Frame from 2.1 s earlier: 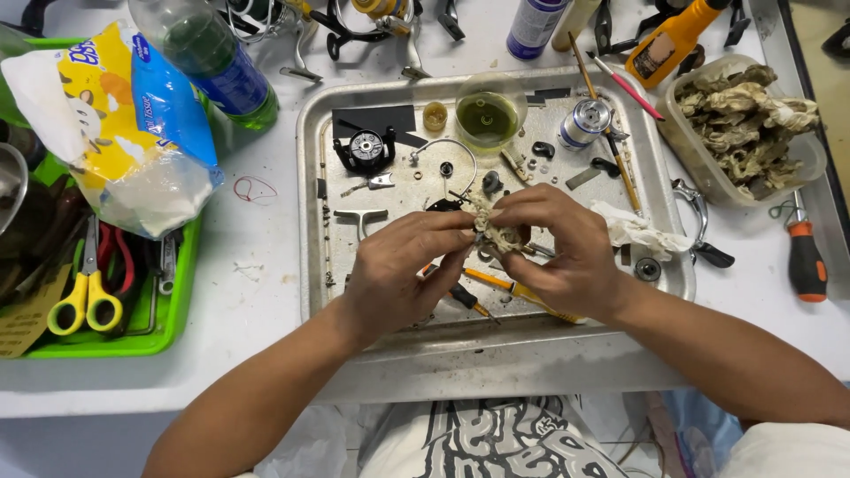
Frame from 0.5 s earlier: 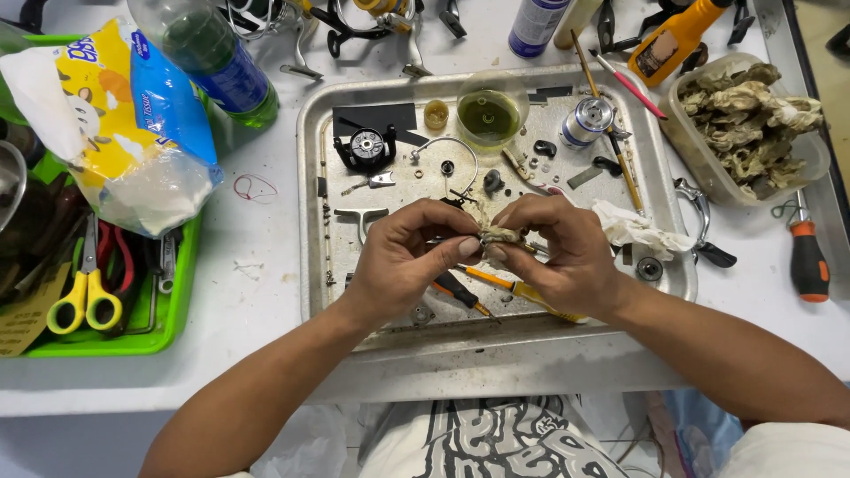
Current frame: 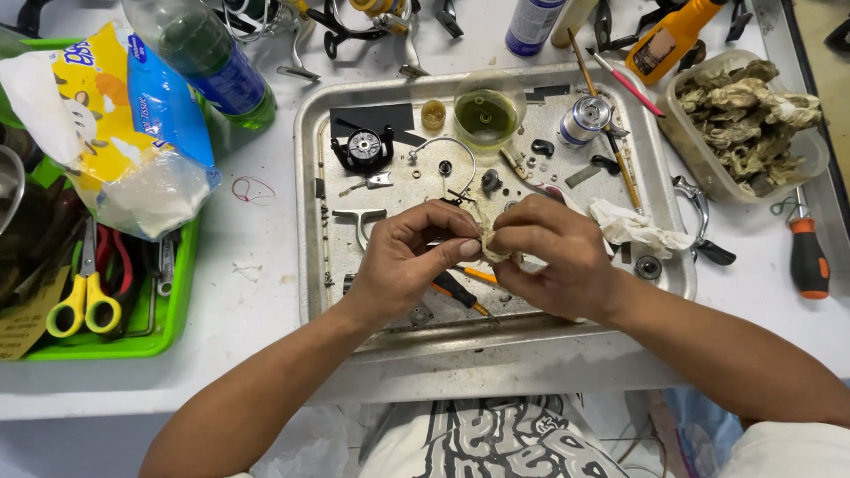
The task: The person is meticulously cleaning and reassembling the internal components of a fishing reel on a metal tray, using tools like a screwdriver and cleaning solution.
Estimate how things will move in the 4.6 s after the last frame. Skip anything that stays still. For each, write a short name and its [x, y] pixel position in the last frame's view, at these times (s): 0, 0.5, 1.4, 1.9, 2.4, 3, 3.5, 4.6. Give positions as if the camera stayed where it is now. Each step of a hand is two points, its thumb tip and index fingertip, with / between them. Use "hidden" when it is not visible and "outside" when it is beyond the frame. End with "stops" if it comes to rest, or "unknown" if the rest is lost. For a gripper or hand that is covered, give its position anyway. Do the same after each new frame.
crumpled dirty tissue: [491, 239] [497, 247] [520, 233] [512, 231] [507, 219] [513, 238] [521, 247] [518, 253]
small grey metal reel part: [476, 242] [476, 247] [464, 226] [460, 220] [473, 231] [467, 234] [471, 234] [483, 242]
left hand: [474, 243]/[470, 232] [476, 255]/[467, 234] [460, 230]/[459, 208] [455, 223]/[447, 200] [470, 243]/[466, 212] [458, 233]/[452, 203] [468, 235]/[461, 211] [474, 246]/[474, 235]
right hand: [489, 248]/[486, 246] [486, 255]/[489, 245] [498, 237]/[504, 208] [496, 236]/[482, 215] [496, 231]/[483, 205] [484, 241]/[477, 226] [487, 237]/[488, 233] [484, 240]/[489, 237]

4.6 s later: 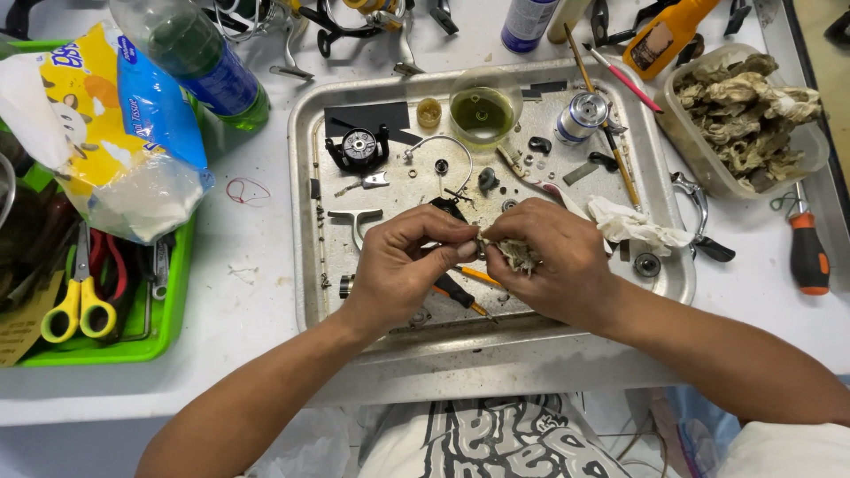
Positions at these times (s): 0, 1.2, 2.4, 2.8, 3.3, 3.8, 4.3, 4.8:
crumpled dirty tissue: [515, 254] [524, 238] [526, 253] [542, 235] [522, 250] [521, 214] [511, 242] [510, 235]
small grey metal reel part: [479, 243] [466, 236] [478, 243] [475, 244] [478, 245] [463, 231] [469, 239] [468, 240]
left hand: [471, 247]/[470, 236] [456, 235]/[451, 198] [470, 244]/[450, 219] [463, 242]/[440, 205] [470, 253]/[447, 219] [453, 230]/[428, 185] [459, 239]/[439, 202] [462, 242]/[456, 221]
right hand: [481, 240]/[486, 238] [495, 230]/[493, 216] [490, 249]/[484, 243] [499, 235]/[497, 228] [483, 240]/[485, 237] [514, 189]/[508, 177] [472, 253]/[471, 231] [478, 246]/[474, 236]

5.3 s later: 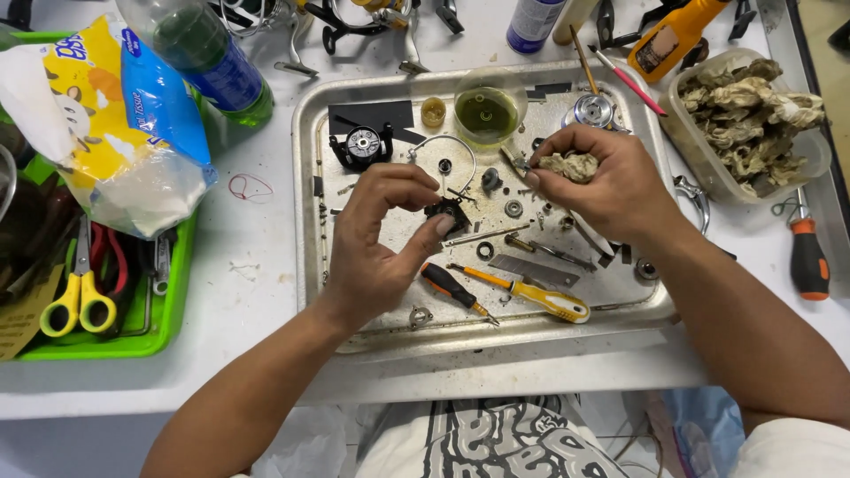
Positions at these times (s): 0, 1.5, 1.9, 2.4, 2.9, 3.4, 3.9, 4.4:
crumpled dirty tissue: [568, 166] [555, 168] [553, 196] [551, 250] [539, 265] stops
small grey metal reel part: [526, 174] [495, 210] stops
black reel side cover: [449, 216] [449, 216] [449, 216] [449, 216] [462, 218] [478, 223] [479, 230] [440, 190]
small metal ball bearing: hidden hidden hidden hidden hidden [466, 214] [451, 195] [438, 178]
left hand: [446, 217]/[435, 200] [431, 195]/[415, 204] [437, 236]/[440, 194] [445, 237]/[451, 193] [452, 233]/[465, 187] [447, 246]/[461, 180] [467, 252]/[473, 189] [423, 201]/[429, 147]
right hand: [530, 182]/[535, 163] [556, 183]/[544, 155] [545, 197]/[546, 180] [552, 262]/[540, 248] [516, 239]/[514, 222] [483, 250]/[485, 213] [481, 245]/[472, 220] [528, 208]/[524, 197]

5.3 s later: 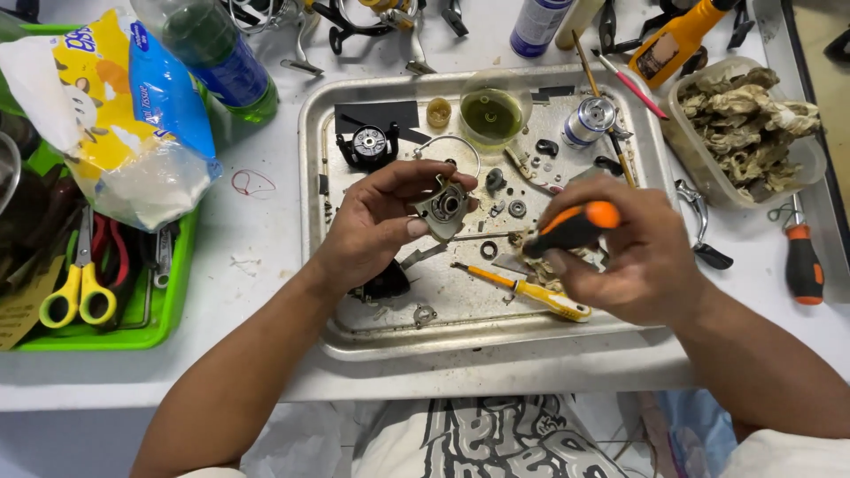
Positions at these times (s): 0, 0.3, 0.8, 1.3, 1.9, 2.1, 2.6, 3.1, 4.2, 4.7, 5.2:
crumpled dirty tissue: [550, 267] [550, 267] [550, 267] [550, 267] [550, 267] [550, 267] [550, 267] [550, 267] [499, 179] [472, 206] [467, 212]
black reel side cover: [445, 208] [469, 224] [470, 229] [452, 203] [465, 209] [465, 208] [470, 183] [460, 203] stops
small black and orange screwdriver: [568, 230] [564, 231] [537, 229] [565, 213] [453, 276] [466, 279] stops
small metal ball bearing: [452, 204] [470, 219] hidden hidden hidden hidden hidden [433, 198] [451, 214] hidden hidden
left hand: [430, 229]/[452, 167] [447, 243]/[467, 186] [459, 251]/[478, 193] [449, 213]/[460, 169] [459, 220]/[457, 182] [460, 221]/[456, 182] [438, 189]/[435, 166] [427, 206]/[434, 158] [452, 216]/[442, 178] [461, 223]/[448, 172] [459, 223]/[442, 179]
right hand: [539, 262]/[542, 219] [542, 250]/[550, 211] [516, 242]/[527, 208] [545, 226]/[549, 208] [464, 291]/[494, 282] [476, 247]/[498, 233] [505, 203]/[508, 212] [518, 224]/[515, 214] [516, 196]/[522, 173] [482, 240]/[488, 206] [480, 238]/[486, 212]

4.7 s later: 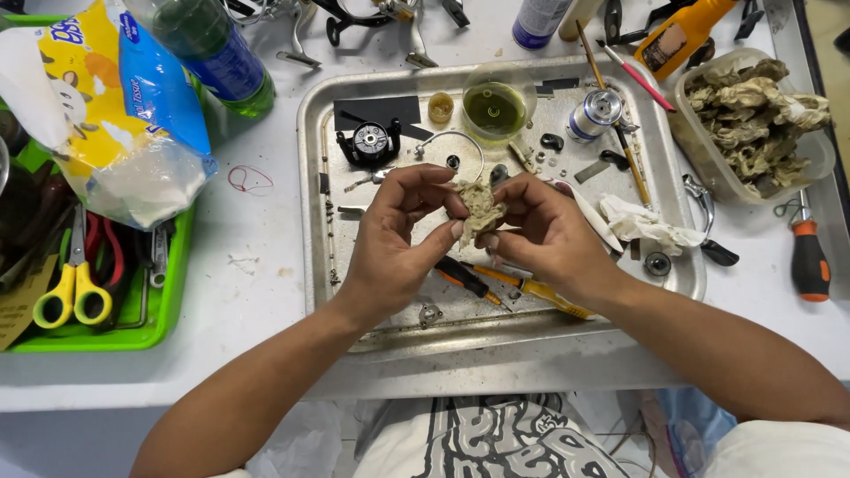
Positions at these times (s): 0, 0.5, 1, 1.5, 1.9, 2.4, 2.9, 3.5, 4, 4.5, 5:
crumpled dirty tissue: [478, 211] [473, 217] [488, 214] [489, 233] [491, 229] [475, 222] [473, 234] [474, 234] [477, 243] [484, 228] [484, 221]
left hand: [464, 225]/[451, 172] [462, 224]/[445, 180] [470, 230]/[466, 166] [481, 246]/[477, 235] [470, 232]/[477, 219] [471, 230]/[476, 204] [470, 238]/[465, 236] [472, 236]/[470, 245] [473, 243]/[463, 245] [488, 249]/[483, 232] [467, 215]/[477, 216]
right hand: [485, 241]/[491, 206] [483, 239]/[489, 212] [497, 221]/[488, 204] [492, 231]/[485, 228] [492, 231]/[481, 214] [488, 226]/[478, 221] [487, 232]/[482, 221] [489, 237]/[485, 228] [489, 240]/[483, 225] [492, 233]/[494, 213] [498, 216]/[490, 208]

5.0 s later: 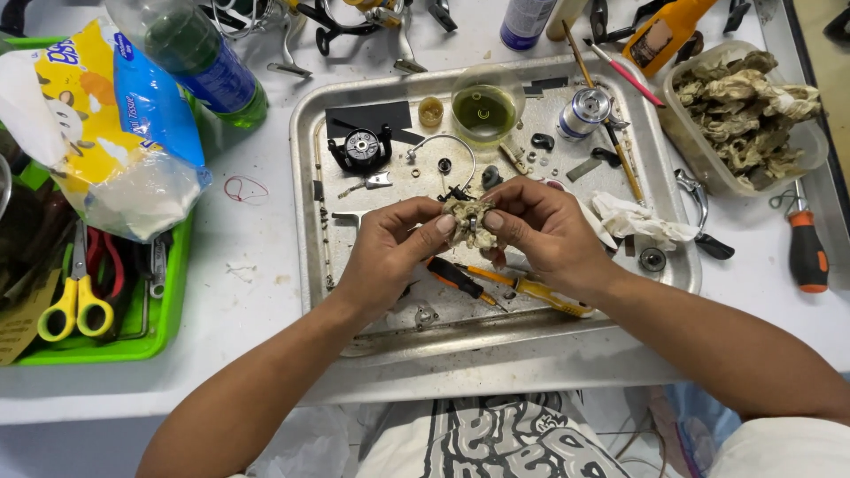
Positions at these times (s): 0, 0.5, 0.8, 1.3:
crumpled dirty tissue: [469, 223] [460, 225] [501, 196] [475, 215]
left hand: [455, 217]/[466, 218] [463, 233]/[458, 241] [384, 192]/[430, 148] [347, 218]/[406, 127]
right hand: [487, 218]/[479, 209] [473, 239]/[471, 219] [515, 204]/[518, 184] [482, 228]/[478, 211]

